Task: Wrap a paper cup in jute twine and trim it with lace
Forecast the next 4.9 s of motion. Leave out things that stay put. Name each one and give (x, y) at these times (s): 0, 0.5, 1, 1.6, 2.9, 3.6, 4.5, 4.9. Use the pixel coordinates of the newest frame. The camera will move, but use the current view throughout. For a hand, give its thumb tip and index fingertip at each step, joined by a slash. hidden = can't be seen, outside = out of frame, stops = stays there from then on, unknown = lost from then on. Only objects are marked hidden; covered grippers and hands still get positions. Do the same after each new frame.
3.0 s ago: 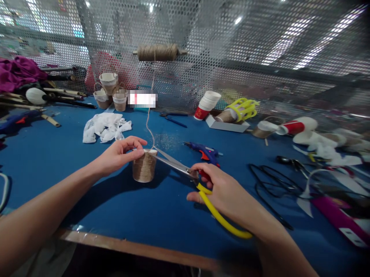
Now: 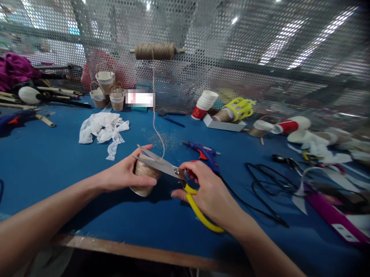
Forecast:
twine-wrapped paper cup: (145, 177) (136, 148) (133, 156) stops
scissors with red and yellow handles: (184, 178) (186, 175) (189, 174) (189, 172) (183, 169) (182, 169) stops
left hand: (156, 181)/(153, 147) (147, 159)/(136, 133) (139, 146)/(137, 149) (135, 144)/(140, 146) (115, 120)/(113, 129) (123, 133)/(119, 138) (121, 132)/(123, 132) (144, 142)/(161, 150)
right hand: (170, 191)/(179, 176) (174, 189)/(182, 171) (185, 175)/(188, 163) (187, 173)/(189, 162) (184, 178)/(185, 162) (183, 180)/(187, 171) (164, 171)/(163, 167) (173, 173)/(175, 156)

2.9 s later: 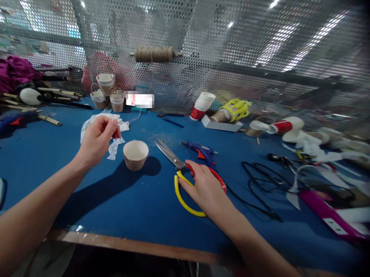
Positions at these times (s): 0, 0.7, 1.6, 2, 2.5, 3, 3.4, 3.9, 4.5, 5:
twine-wrapped paper cup: (135, 155) (135, 155) (135, 155) (135, 155) (135, 155) (135, 155) (138, 152) (155, 171) (153, 174) (155, 182)
left hand: (117, 120)/(115, 129) (124, 134)/(120, 138) (122, 133)/(124, 132) (145, 142)/(161, 149) (144, 145)/(172, 161) (154, 167)/(160, 144) (144, 165)/(138, 129) (161, 169)/(159, 157) (166, 175)/(158, 166) (166, 179)/(163, 174)
right hand: (183, 176)/(184, 161) (182, 179)/(187, 170) (164, 169)/(163, 166) (173, 170)/(175, 154) (168, 168)/(168, 177) (173, 162)/(174, 170) (169, 167)/(170, 163) (163, 174)/(162, 160) (177, 161)/(167, 166) (170, 166)/(168, 175)

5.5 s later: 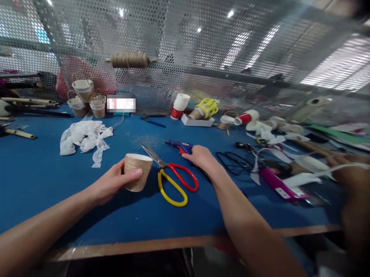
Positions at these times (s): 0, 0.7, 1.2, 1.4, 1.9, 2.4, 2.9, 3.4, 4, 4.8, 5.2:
twine-wrapped paper cup: (137, 172) (135, 157) (137, 159) stops
blue hot glue gun: (183, 148) (180, 149) (176, 165) stops
left hand: (144, 168)/(143, 162) (142, 154)/(142, 148) (143, 160)/(143, 149) stops
right hand: (182, 151)/(186, 154) (169, 157)/(167, 159) (169, 176)/(159, 174) (169, 178)/(160, 174) (167, 178)/(161, 174) (166, 176)/(161, 174) (165, 173)/(160, 173) (165, 173)/(159, 172) (165, 174)/(161, 171) (164, 173)/(163, 171) (164, 172)/(162, 174)

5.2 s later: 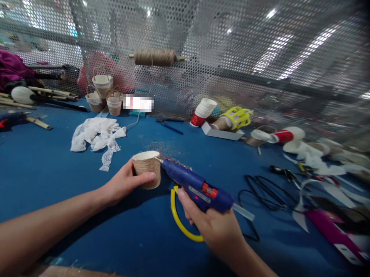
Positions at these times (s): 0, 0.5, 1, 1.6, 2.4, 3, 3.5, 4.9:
twine-wrapped paper cup: (147, 170) (147, 170) (147, 170) (147, 169) (141, 161) (133, 147) (131, 145) (153, 144)
scissors with red and yellow handles: (178, 185) (178, 185) (178, 185) (178, 185) (178, 185) (178, 185) (180, 184) (213, 180)
blue hot glue gun: (198, 189) (197, 187) (198, 188) (198, 183) (218, 154) (200, 153) (193, 147) (193, 147)
left hand: (155, 173)/(153, 158) (155, 173)/(152, 159) (156, 173)/(153, 159) (154, 172)/(152, 159) (149, 171)/(142, 150) (141, 160)/(132, 140) (139, 157)/(130, 138) (148, 163)/(141, 140)
right hand: (181, 194)/(176, 194) (180, 193)/(174, 192) (179, 194)/(175, 193) (180, 192)/(177, 200) (205, 156)/(206, 159) (201, 156)/(206, 154) (178, 198)/(178, 180) (199, 177)/(204, 169)

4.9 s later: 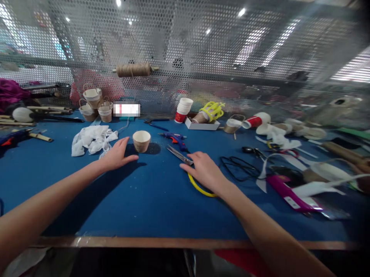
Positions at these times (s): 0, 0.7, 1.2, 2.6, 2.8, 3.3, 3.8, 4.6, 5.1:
white lace strip: (106, 150) (106, 150) (106, 150) (106, 150) (106, 150) (106, 150) (106, 150) (120, 166) (128, 179)
left hand: (138, 157)/(132, 140) outside/(241, 224) (198, 264)/(180, 200) outside/(251, 269) outside/(235, 254) outside/(238, 251) outside (125, 174)/(126, 178) (112, 149)/(111, 150)
right hand: (181, 164)/(187, 157) (194, 172)/(192, 163) (196, 173)/(193, 164) (200, 173)/(195, 166) (199, 175)/(194, 167) (199, 176)/(195, 169) (195, 187)/(188, 179) (129, 165)/(127, 174) (138, 181)/(134, 173)

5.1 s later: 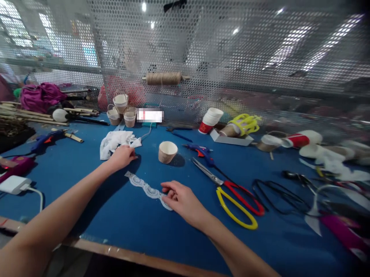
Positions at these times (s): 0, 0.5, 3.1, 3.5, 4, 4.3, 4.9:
blue hot glue gun: (201, 152) (201, 152) (201, 152) (201, 152) (201, 152) (201, 150) (219, 148)
white lace strip: (149, 189) (130, 172) hidden hidden hidden hidden hidden
white lace strip: hidden (104, 130) (136, 173) (149, 177) (147, 171) stops
left hand: (136, 157)/(135, 158) (98, 123)/(97, 127) (156, 168)/(157, 166) (164, 173)/(165, 169) (159, 170)/(151, 167) (166, 162)/(163, 145) (167, 159)/(164, 158)
right hand: (163, 197)/(159, 187) (128, 159)/(123, 156) unknown

